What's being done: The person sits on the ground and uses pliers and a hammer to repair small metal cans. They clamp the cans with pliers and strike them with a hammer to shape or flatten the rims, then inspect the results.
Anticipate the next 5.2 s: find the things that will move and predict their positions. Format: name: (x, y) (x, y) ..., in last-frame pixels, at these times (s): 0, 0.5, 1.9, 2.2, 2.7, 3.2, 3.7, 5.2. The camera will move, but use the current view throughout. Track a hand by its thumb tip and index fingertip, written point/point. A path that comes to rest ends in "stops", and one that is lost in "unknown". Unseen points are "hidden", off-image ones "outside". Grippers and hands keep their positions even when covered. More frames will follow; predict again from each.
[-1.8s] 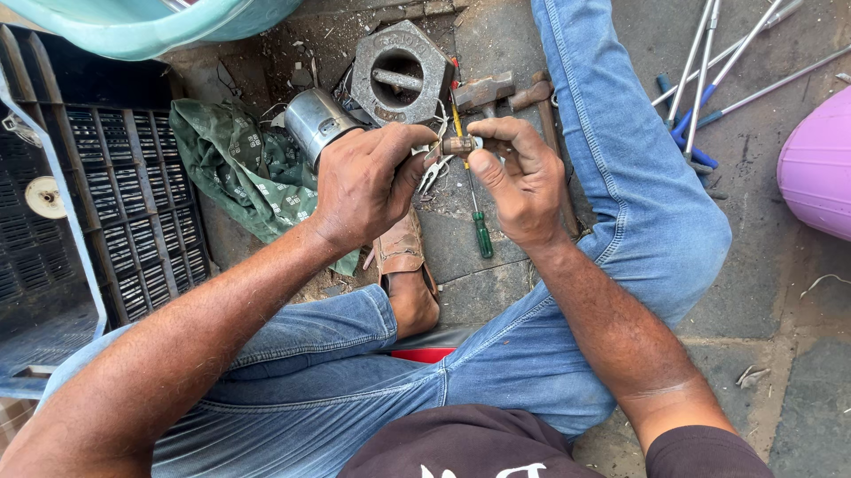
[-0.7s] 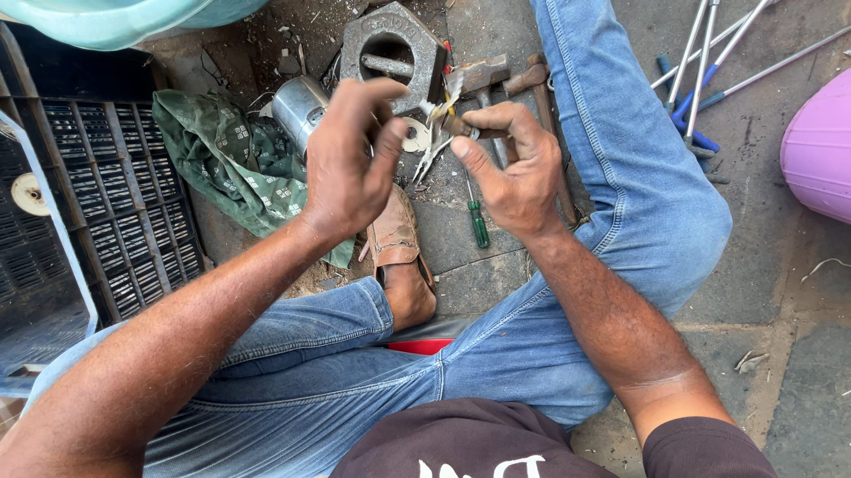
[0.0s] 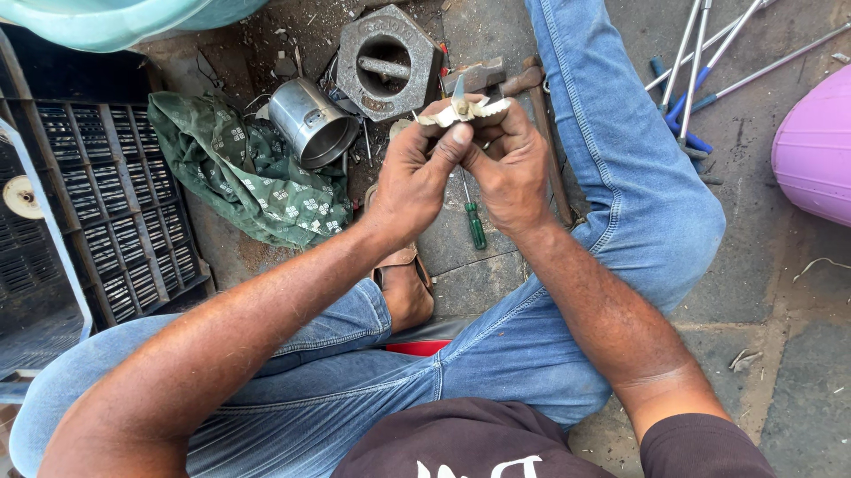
metal mixer blade assembly with shaft and brass bush: (460, 110) (442, 103) (500, 115) (634, 155) (465, 101) (467, 103) (475, 94) (582, 45)
left hand: (467, 132)/(483, 106) (438, 125)/(445, 133) (488, 129)/(476, 102) (617, 170)/(616, 144) (463, 118)/(449, 95) (460, 121)/(449, 99) (463, 130)/(449, 78) (356, 192)/(353, 194)
right hand: (457, 141)/(466, 116) (474, 117)/(488, 88) (535, 122)/(525, 99) (653, 164)/(658, 157) (481, 93)/(484, 92) (484, 100)/(486, 99) (502, 86)/(500, 82) (613, 27)/(609, 24)

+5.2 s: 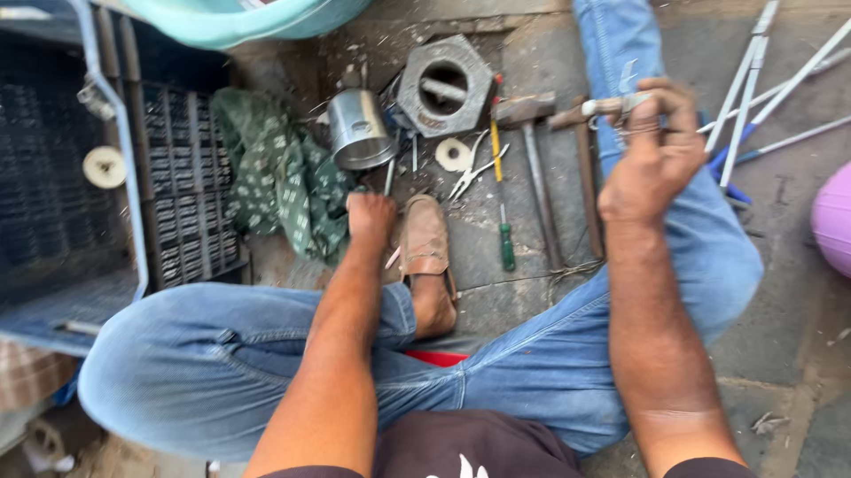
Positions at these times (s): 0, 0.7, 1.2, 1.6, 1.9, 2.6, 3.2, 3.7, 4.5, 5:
metal mixer blade assembly with shaft and brass bush: (616, 106) (581, 111) (568, 114) (567, 114) (560, 119) (559, 118) (557, 122) (534, 121) (539, 118) (523, 115)
pliers with pink-red handles: (391, 252) (404, 195) (468, 165) (507, 182) (508, 181) (504, 180) (503, 181) (493, 185) (494, 187) (483, 180)
left hand: (386, 211)/(382, 212) (399, 206)/(379, 204) (474, 168)/(485, 178) (511, 185)/(528, 194) (513, 187)/(529, 197) (509, 189)/(523, 194) (509, 192)/(521, 194) (519, 220)/(514, 209) (497, 236)/(524, 200) (513, 222)/(506, 195)
right hand: (646, 94)/(643, 91) (613, 93)/(607, 87) (590, 104)/(587, 99) (592, 113)/(592, 108) (578, 118)/(579, 113) (574, 120)/(576, 116) (567, 129)/(574, 126) (548, 126)/(557, 124) (553, 130)/(558, 128) (576, 122)/(567, 112)

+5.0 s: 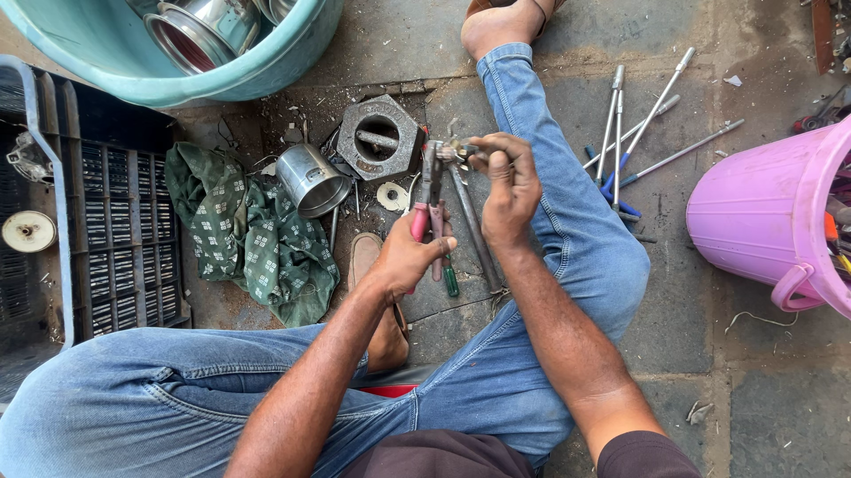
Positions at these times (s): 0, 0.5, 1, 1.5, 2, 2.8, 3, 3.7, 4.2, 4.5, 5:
metal mixer blade assembly with shaft and brass bush: (455, 153) (408, 128) (399, 111) (399, 117) (396, 114) (373, 133) (341, 136) (342, 174) (342, 188) (345, 183) (344, 172)
pliers with pink-red handles: (427, 210) (391, 185) (376, 181) (399, 175) (396, 177) (329, 201) (276, 188) (276, 209) (274, 222) stops
T-handle socket wrench with grey-green handle: (617, 167) (617, 167) (617, 167) (617, 167) (632, 169) (668, 199) (690, 218) (534, 275) (531, 282) (527, 281) (541, 257)
left hand: (456, 243)/(448, 222) (412, 209)/(402, 197) (412, 207)/(397, 186) (430, 199)/(427, 182) (430, 198)/(429, 179) (373, 252)/(363, 243) (308, 248)/(302, 211) (298, 255)/(289, 220) (295, 268)/(288, 216) (300, 277)/(288, 245) (301, 283)/(295, 245)
right hand: (495, 155)/(488, 148) (498, 138)/(492, 135) (502, 135)/(498, 131) (679, 187)/(678, 180) (614, 183)/(627, 187) (637, 246)/(646, 234) (699, 243)/(721, 235) (603, 312)/(607, 302) (602, 315)/(597, 303) (612, 318)/(612, 305) (732, 326)/(671, 274)

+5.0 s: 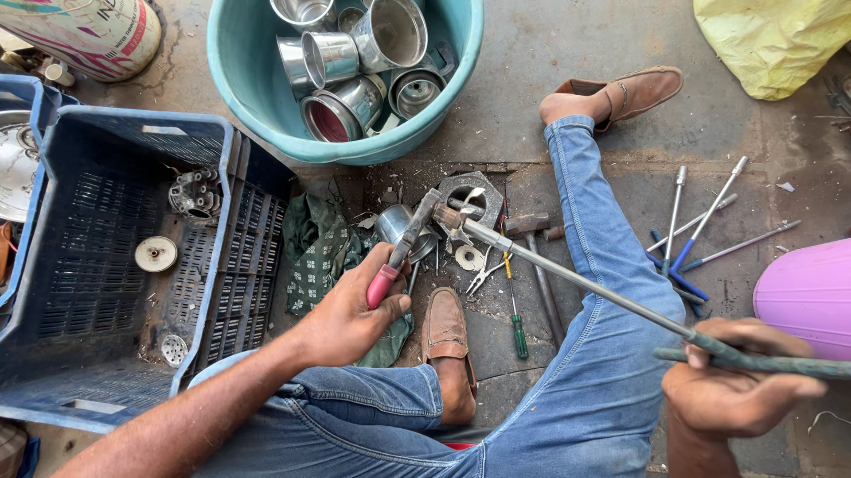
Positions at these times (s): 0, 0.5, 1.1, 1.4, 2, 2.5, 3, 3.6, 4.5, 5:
metal mixer blade assembly with shaft and brass bush: (455, 219) (479, 254) (434, 215) (426, 197) (426, 210) (435, 225) (429, 204) (432, 214) (435, 238) (437, 223)
pliers with pink-red handles: (400, 252) (409, 283) (376, 243) (371, 231) (366, 237) (373, 247) (373, 235) (376, 238) (375, 256) (382, 246)
T-handle socket wrench with grey-green handle: (618, 301) (590, 319) (587, 301) (592, 292) (575, 295) (573, 302) (589, 287) (577, 298) (557, 312) (666, 318)
left hand: (407, 303)/(406, 272) (394, 303)/(402, 268) (380, 288)/(380, 253) (381, 286)/(380, 257) (371, 279)/(372, 241) (374, 288)/(384, 241) (381, 286)/(378, 257) (373, 283)/(378, 248) (379, 304)/(387, 272) (385, 298)/(390, 271)
right hand: (805, 383)/(740, 339) (705, 322)/(656, 343) (768, 391)/(678, 306) (689, 380)/(716, 309) (670, 342)/(685, 305) (660, 332)/(648, 311) (664, 346)/(688, 300) (660, 331)/(680, 288) (616, 343)/(606, 348) (697, 366)/(740, 354)

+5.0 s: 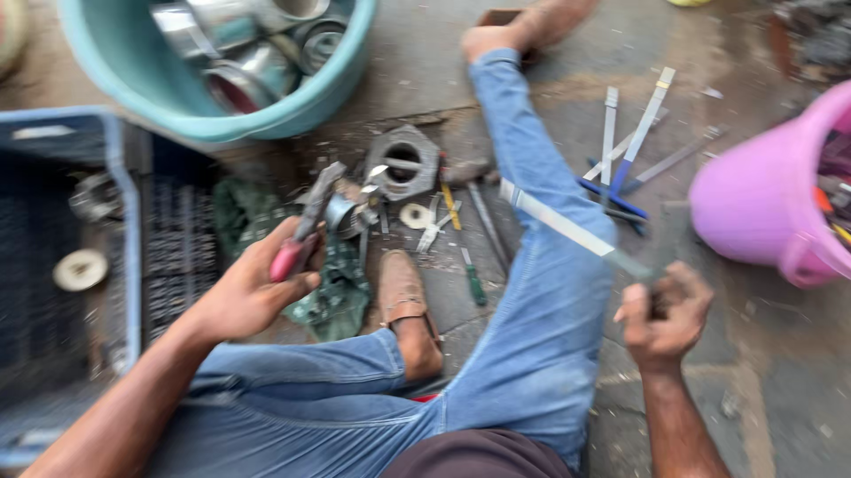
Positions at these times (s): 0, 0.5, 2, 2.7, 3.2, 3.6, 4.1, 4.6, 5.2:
metal mixer blade assembly with shaft and brass bush: (359, 194) (395, 219) (413, 199) (410, 201) (412, 204) (413, 209) (414, 211) (457, 177) (461, 200)
pliers with pink-red handles: (304, 228) (343, 245) (358, 239) (356, 236) (358, 238) (359, 241) (359, 242) (348, 255) (382, 285)
T-handle socket wrench with grey-green handle: (598, 248) (623, 234) (616, 221) stops
left hand: (319, 282)/(318, 253) (343, 297)/(344, 269) (366, 288)/(364, 261) (361, 282)/(354, 254) (361, 281)/(351, 243) (360, 282)/(351, 248) (364, 285)/(356, 255) (343, 291)/(345, 266) (392, 283)/(383, 290)
right hand: (637, 288)/(673, 269) (640, 269)/(638, 271) (416, 204)/(422, 199) (422, 204)/(422, 204) (425, 204)/(413, 223) (428, 207)/(412, 236) (420, 219)/(424, 216) (462, 177)/(469, 193) (466, 198)/(477, 204)

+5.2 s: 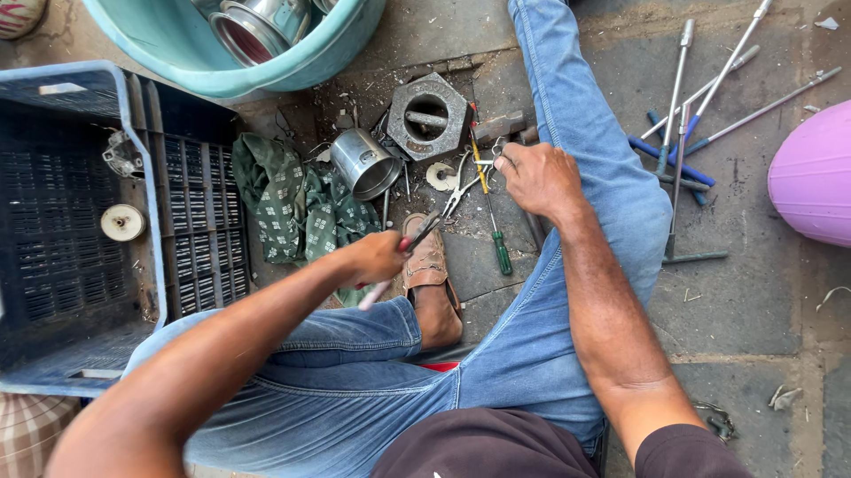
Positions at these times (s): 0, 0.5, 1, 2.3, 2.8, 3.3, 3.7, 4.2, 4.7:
metal mixer blade assembly with shaft and brass bush: (492, 162) (491, 163) (473, 171) (459, 166) (456, 166) (457, 165) (466, 145) (487, 136) (485, 131)
pliers with pink-red handles: (402, 252) (409, 265) hidden hidden hidden hidden (391, 252) (399, 233) (421, 220)
left hand: (411, 253)/(402, 259) (409, 274)/(407, 262) (460, 229)/(436, 162) (454, 176)/(452, 164) (452, 171)/(447, 165) (452, 171)/(449, 160) (441, 175)/(424, 163) (385, 269)/(384, 244) (409, 247)/(406, 244)
right hand: (497, 161)/(511, 167) (493, 165)/(507, 165) (483, 171)/(490, 177) (465, 173)/(470, 164) (460, 173)/(467, 165) (462, 161)/(468, 163) (478, 138)/(481, 151) (492, 137)/(492, 142) (492, 132)/(494, 133)

